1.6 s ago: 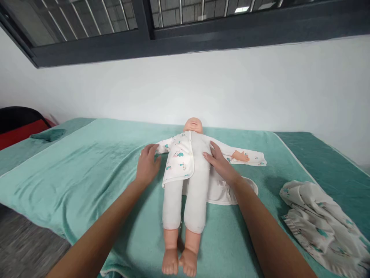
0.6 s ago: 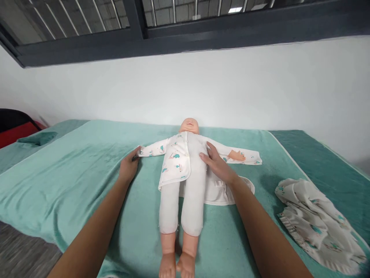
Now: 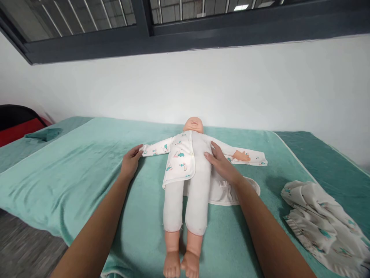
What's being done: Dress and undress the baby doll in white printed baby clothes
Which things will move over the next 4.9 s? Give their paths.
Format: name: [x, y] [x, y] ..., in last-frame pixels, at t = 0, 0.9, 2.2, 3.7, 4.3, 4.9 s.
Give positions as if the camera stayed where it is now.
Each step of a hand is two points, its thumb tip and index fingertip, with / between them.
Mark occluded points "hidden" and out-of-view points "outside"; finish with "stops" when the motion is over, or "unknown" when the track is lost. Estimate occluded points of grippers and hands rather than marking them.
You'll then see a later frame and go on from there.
white printed baby shirt: [184, 157] [184, 157] [217, 168] [213, 167] [189, 157] [189, 160]
baby doll: [188, 181] [189, 181] [187, 178] [190, 179] [185, 189] [185, 189]
left hand: [143, 150]/[143, 145] [139, 154]/[141, 147] [210, 141]/[216, 142] [213, 138]/[215, 136] [187, 135]/[190, 134] [164, 181]/[165, 169]
right hand: [204, 151]/[211, 141] [215, 152]/[215, 143] [248, 140]/[238, 148] [214, 156]/[211, 136] [195, 169]/[192, 174] [212, 194]/[216, 180]

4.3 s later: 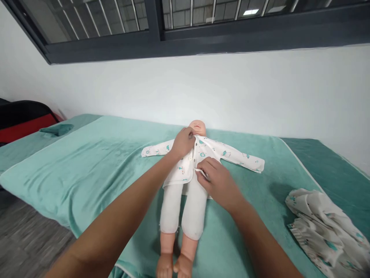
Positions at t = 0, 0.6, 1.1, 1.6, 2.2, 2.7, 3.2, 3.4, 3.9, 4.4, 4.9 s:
white printed baby shirt: [194, 158] [193, 161] [195, 162] [196, 162] [194, 163] [198, 159] [201, 158] [200, 156] stops
baby doll: [188, 185] [188, 185] [188, 185] [188, 185] [188, 185] [196, 178] [196, 180] [195, 178] [197, 174] stops
left hand: [192, 137]/[195, 136] [168, 181]/[170, 169] [173, 187]/[177, 174] [167, 192]/[171, 178] [175, 154]/[180, 155] [186, 143]/[192, 144] [184, 146]/[190, 146] stops
right hand: [199, 171]/[196, 175] [214, 196]/[219, 183] [221, 197]/[221, 185] [224, 200]/[223, 186] [202, 145]/[205, 144] [203, 133]/[203, 136] [228, 157]/[229, 168] [220, 158]/[218, 166] [228, 156]/[228, 158] [256, 158]/[263, 155] [264, 159]/[264, 152]

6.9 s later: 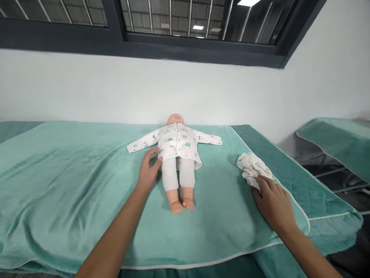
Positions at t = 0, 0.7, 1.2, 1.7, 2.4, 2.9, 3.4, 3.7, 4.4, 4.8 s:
white printed baby shirt: [178, 143] [175, 138] [175, 138] [176, 139] [176, 138] [177, 138] [179, 138] [163, 139] stops
white printed baby pants: [254, 168] [254, 168] [254, 168] [254, 168] [254, 168] [254, 168] [254, 168] [254, 168] [212, 176] [198, 169]
left hand: [162, 158]/[160, 150] [152, 149]/[155, 151] [156, 151]/[151, 145] [147, 146]/[147, 150] [161, 163]/[160, 149] [162, 163]/[158, 147] [156, 167]/[155, 149] [158, 168]/[158, 151] [194, 175]/[194, 158] [187, 152]/[182, 156]
right hand: [256, 185]/[255, 177] [188, 150]/[187, 144] [199, 151]/[202, 145] [201, 151]/[204, 146] [199, 158]/[194, 145] [198, 159]/[196, 147] [202, 164]/[199, 149] [224, 179]/[219, 165] [220, 160]/[215, 155] [201, 136]/[189, 124]

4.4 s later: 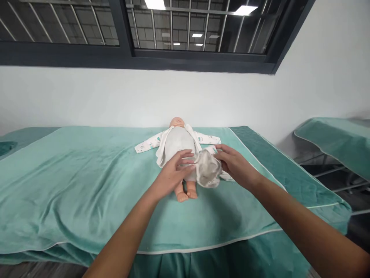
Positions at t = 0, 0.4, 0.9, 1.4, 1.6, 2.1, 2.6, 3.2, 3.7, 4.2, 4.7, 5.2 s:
white printed baby pants: [209, 168] [196, 158] [193, 160] [181, 179] [178, 164] [176, 178] [188, 178] [185, 177] [184, 175] [182, 179] [183, 180] [185, 197]
left hand: [194, 167]/[194, 153] [187, 145]/[184, 149] [186, 133]/[180, 140] [188, 132]/[178, 134] [164, 113]/[156, 120] [182, 130]/[177, 132] [194, 156]/[194, 152] [185, 156]/[190, 149] [188, 151]/[193, 149] [193, 147]/[190, 142] [194, 159]/[195, 156] [195, 179]/[196, 178]
right hand: [215, 154]/[212, 150] [198, 133]/[189, 125] [200, 105]/[207, 115] [177, 122]/[189, 130] [189, 127]/[189, 136] [183, 140]/[185, 140] [198, 131]/[189, 138] [200, 131]/[185, 135] [199, 134]/[187, 133] [197, 152]/[183, 156] [195, 146]/[186, 148] [194, 181]/[188, 184]

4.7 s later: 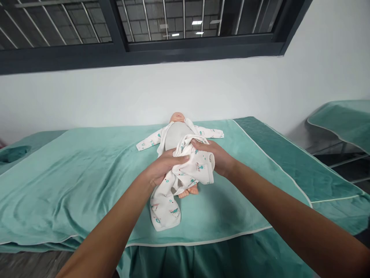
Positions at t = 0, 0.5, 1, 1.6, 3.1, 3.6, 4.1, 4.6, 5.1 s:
white printed baby pants: [180, 176] [184, 192] [185, 199] [184, 197] [180, 174] [177, 178] [177, 180] [176, 181] [177, 173]
left hand: [191, 153]/[194, 150] [194, 174]/[196, 173] [195, 183]/[196, 184] [198, 178]/[199, 178] [181, 148]/[179, 152] [184, 150]/[177, 157] [185, 149]/[182, 155] [178, 144]/[181, 151] [174, 143]/[179, 148]
right hand: [191, 139]/[183, 142] [192, 176]/[187, 179] [196, 183]/[190, 184] [202, 181]/[198, 180] [191, 154]/[189, 150] [185, 152]/[189, 153] [180, 151]/[182, 152] [176, 159]/[176, 158] [175, 163]/[175, 160]

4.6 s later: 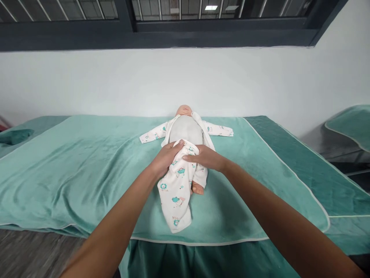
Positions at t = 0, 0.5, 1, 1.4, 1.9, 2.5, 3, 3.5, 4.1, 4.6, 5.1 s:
white printed baby pants: [181, 181] [182, 172] [187, 170] [185, 168] [190, 167] [191, 178] [201, 191] [191, 197] [185, 184] [186, 171] [187, 169]
left hand: [186, 141]/[187, 149] [181, 140]/[185, 145] [187, 150]/[188, 149] [184, 143]/[185, 145] [190, 158]/[191, 157] [184, 164]/[187, 167] [191, 187]/[192, 188] [177, 190]/[175, 197] [169, 166]/[167, 169] [172, 147]/[168, 146] [166, 142]/[169, 148]
right hand: [182, 158]/[181, 156] [181, 162]/[180, 158] [186, 150]/[183, 146] [183, 158]/[180, 154] [185, 149]/[182, 150] [182, 159]/[184, 162] [188, 169]/[186, 169] [187, 178]/[186, 173] [186, 168]/[184, 165] [189, 156]/[185, 155] [182, 151]/[185, 153]

